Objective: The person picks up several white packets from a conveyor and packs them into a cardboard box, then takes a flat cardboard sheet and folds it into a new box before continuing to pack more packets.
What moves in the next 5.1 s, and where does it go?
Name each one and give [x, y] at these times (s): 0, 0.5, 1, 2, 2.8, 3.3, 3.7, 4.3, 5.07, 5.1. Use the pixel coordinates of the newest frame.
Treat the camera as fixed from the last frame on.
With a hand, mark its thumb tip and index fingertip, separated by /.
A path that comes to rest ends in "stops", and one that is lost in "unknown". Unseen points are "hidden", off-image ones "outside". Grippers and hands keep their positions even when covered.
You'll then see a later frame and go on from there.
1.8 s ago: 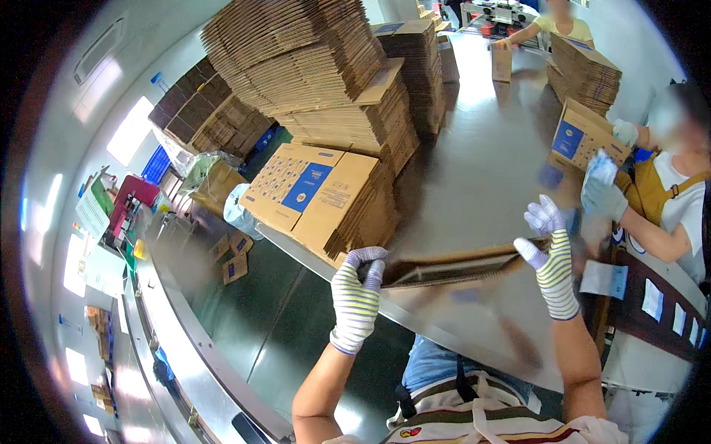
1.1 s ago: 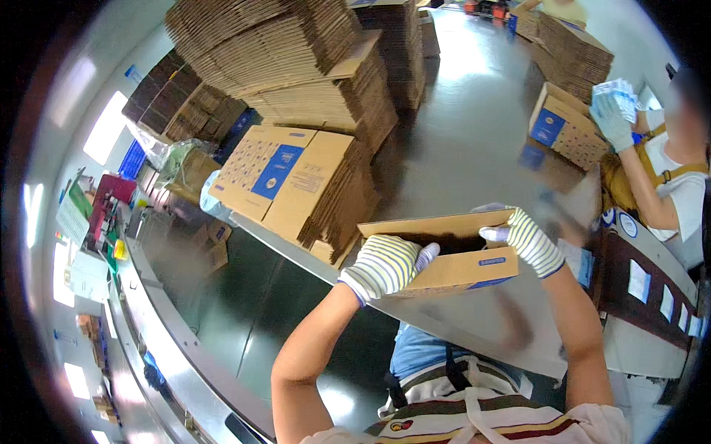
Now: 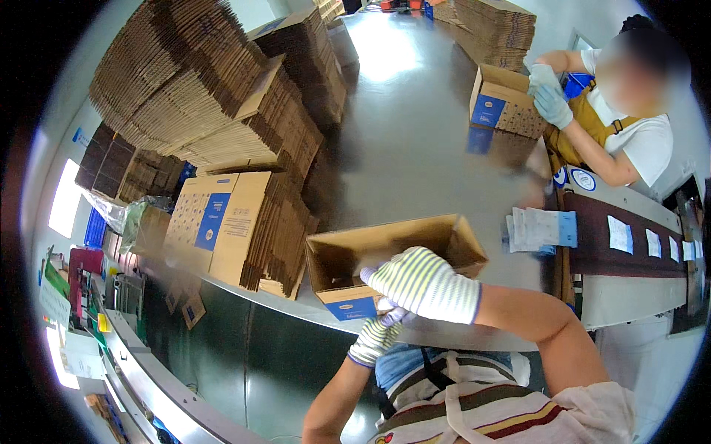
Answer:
brown cardboard box with blue label: [383, 262] [390, 247] [384, 226] [383, 235] [363, 213] [362, 215] [358, 217] [356, 225] [359, 215] [358, 214]
left hand: [401, 311]/[399, 288] [333, 313]/[345, 286] [374, 309]/[375, 301] [382, 310]/[377, 298] [378, 301]/[377, 300] [387, 294]/[386, 289] [385, 300]/[381, 290] [393, 303]/[385, 291] [391, 296]/[388, 291] [390, 296]/[387, 291]
right hand: [378, 294]/[379, 280] [394, 302]/[389, 281] [400, 350]/[366, 300] outside [364, 305]/[354, 281] [363, 309]/[351, 279] [360, 313]/[352, 284] [362, 320]/[350, 288] [365, 314]/[354, 281] [365, 314]/[353, 281]

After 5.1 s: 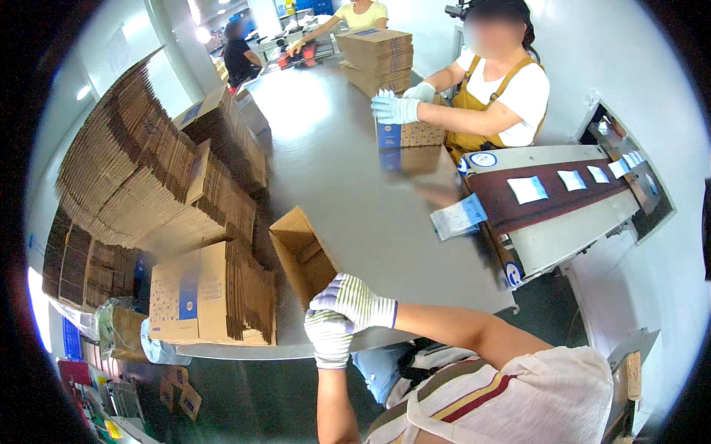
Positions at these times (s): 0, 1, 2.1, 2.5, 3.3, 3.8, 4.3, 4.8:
brown cardboard box with blue label: [303, 255] [297, 264] [316, 274] [318, 276] [318, 272] [318, 272] [321, 278] [320, 281]
bunch of white and blue packets: [458, 218] [458, 218] [449, 246] [398, 268] [338, 295] [349, 318] hidden hidden
left hand: [348, 310]/[345, 306] [338, 308]/[328, 300] [370, 312]/[360, 290] [370, 315]/[360, 293] [316, 273]/[313, 257] [357, 301]/[351, 297] [358, 318]/[345, 317] [359, 319]/[346, 314]
right hand: [333, 329]/[314, 305] [329, 328]/[314, 309] [454, 249]/[453, 236] [412, 280]/[399, 257] [351, 307]/[328, 271] [369, 325]/[338, 275] [383, 289]/[366, 241] [455, 198]/[444, 183]

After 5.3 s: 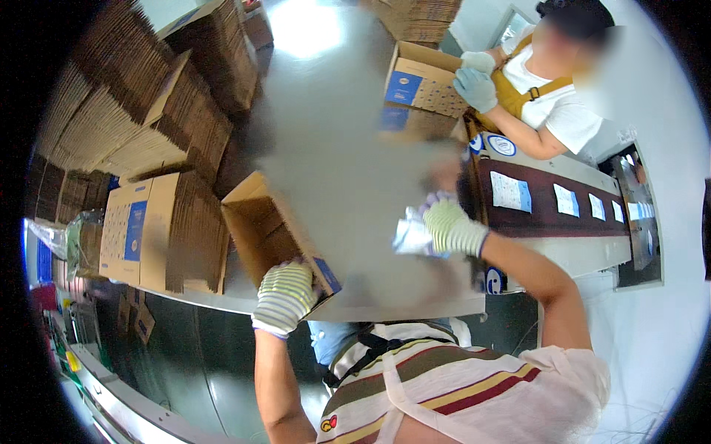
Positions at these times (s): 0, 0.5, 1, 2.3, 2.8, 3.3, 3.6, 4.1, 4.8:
brown cardboard box with blue label: [277, 239] [312, 264] [307, 252] [292, 244] [288, 244] [285, 241] [279, 243] [286, 254] [283, 227]
bunch of white and blue packets: hidden [326, 280] [317, 281] [294, 305] [299, 304] [309, 300] [311, 300] [328, 289] hidden
bunch of white and blue packets: [420, 231] [234, 228] [284, 232] [306, 287] [308, 287] [308, 284] [303, 286] [314, 280] hidden
bunch of white and blue packets: hidden [452, 201] [452, 201] [452, 201] [449, 199] [394, 275] [393, 244] [249, 204] [294, 211]
left hand: [314, 285]/[304, 277] [326, 277]/[312, 265] [276, 200]/[273, 190] [295, 268]/[288, 246] [301, 266]/[290, 246] [306, 263]/[295, 243] [307, 260]/[296, 240] [321, 253]/[308, 241] [327, 253]/[319, 242]
right hand: [429, 245]/[428, 217] [267, 243]/[244, 203] [303, 249]/[291, 199] [463, 181]/[467, 171] [465, 184]/[454, 172] [396, 280]/[395, 254] [389, 257]/[379, 235] [267, 226]/[263, 167] [330, 333]/[314, 310]

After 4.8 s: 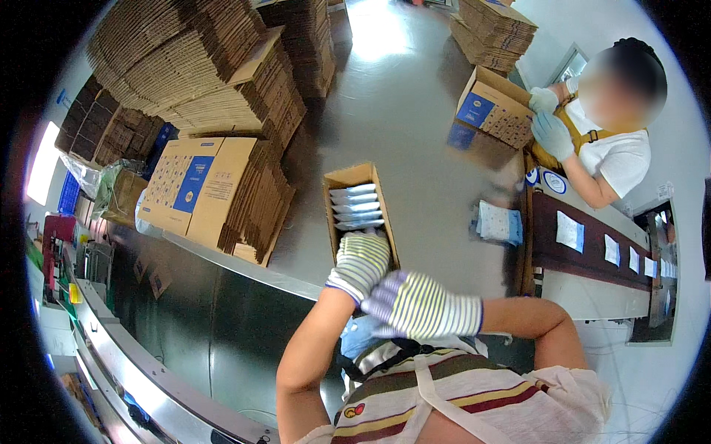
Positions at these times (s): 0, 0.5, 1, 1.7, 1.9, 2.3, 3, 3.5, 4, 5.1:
brown cardboard box with blue label: [359, 216] [390, 69] outside outside outside hidden hidden hidden hidden hidden
brown cardboard box with blue label: [194, 184] [194, 184] [192, 188] [361, 235] [391, 267] [382, 286] [360, 267] [346, 270] [356, 261] [375, 251]
bunch of white and blue packets: [357, 206] [394, 58] hidden hidden hidden hidden hidden hidden hidden hidden
left hand: [381, 251]/[374, 240] [348, 226]/[350, 202] [234, 225]/[207, 205] [286, 322]/[284, 308] [320, 313]/[315, 300] [297, 298]/[294, 301] [320, 270]/[317, 268] [313, 264]/[305, 261] [370, 302]/[359, 263] [304, 303]/[299, 291]
right hand: [376, 326]/[366, 302] [378, 114]/[382, 80] [370, 253]/[368, 232] [458, 170]/[448, 172] [477, 197]/[469, 185] [446, 226]/[448, 209] [392, 246]/[381, 231] [384, 274]/[394, 216] [392, 266]/[405, 209] [367, 293]/[379, 276]

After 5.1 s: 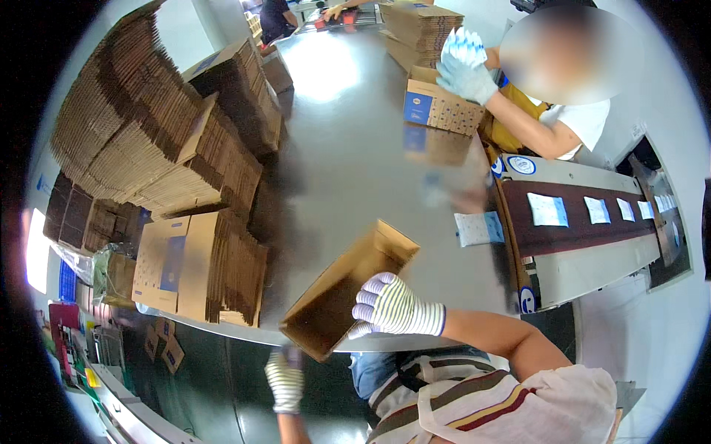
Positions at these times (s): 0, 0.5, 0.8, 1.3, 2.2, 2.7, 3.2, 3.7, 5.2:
brown cardboard box with blue label: [347, 291] [326, 281] [302, 282] [273, 281] [321, 274] [321, 275] [324, 273] [324, 274] [318, 273]
left hand: [299, 352]/[293, 342] [339, 362]/[314, 341] [329, 365]/[296, 347] [292, 348]/[270, 339] [328, 345]/[326, 338] [330, 344]/[326, 336] [330, 344]/[327, 337] [331, 345]/[328, 337] [353, 341]/[334, 340]
right hand: [353, 332]/[360, 313] [331, 295]/[353, 286] [304, 295]/[330, 285] [260, 291]/[279, 284] [321, 262]/[315, 266] [325, 264]/[319, 270] [325, 266]/[321, 270] [326, 264]/[321, 269] [356, 265]/[357, 246]

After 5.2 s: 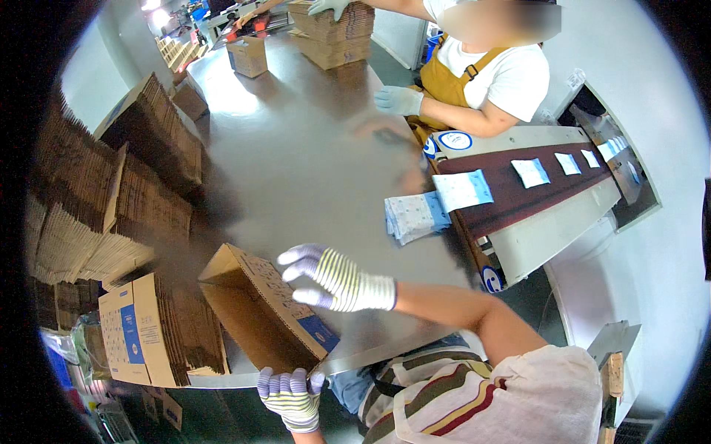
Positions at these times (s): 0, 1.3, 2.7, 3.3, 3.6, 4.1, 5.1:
brown cardboard box with blue label: [264, 311] [263, 310] [267, 324] [278, 321] [279, 319] [275, 328] [276, 324]
bunch of white and blue packets: [417, 218] [380, 289] [316, 339] [327, 357] [321, 358] [330, 359] [301, 360]
bunch of white and blue packets: hidden hidden [395, 243] [395, 243] [418, 219] [279, 286] [286, 336]
left hand: [319, 370]/[301, 374] [318, 364]/[301, 370] [283, 311]/[280, 309] [316, 337]/[301, 339] [315, 337]/[301, 336] [324, 332]/[310, 330] [298, 304]/[297, 298]
right hand: [297, 295]/[292, 276] [388, 303]/[371, 273] [335, 382]/[281, 324] [362, 248]/[350, 217] [428, 212]/[418, 200] [311, 291]/[284, 262] [330, 394]/[306, 380]

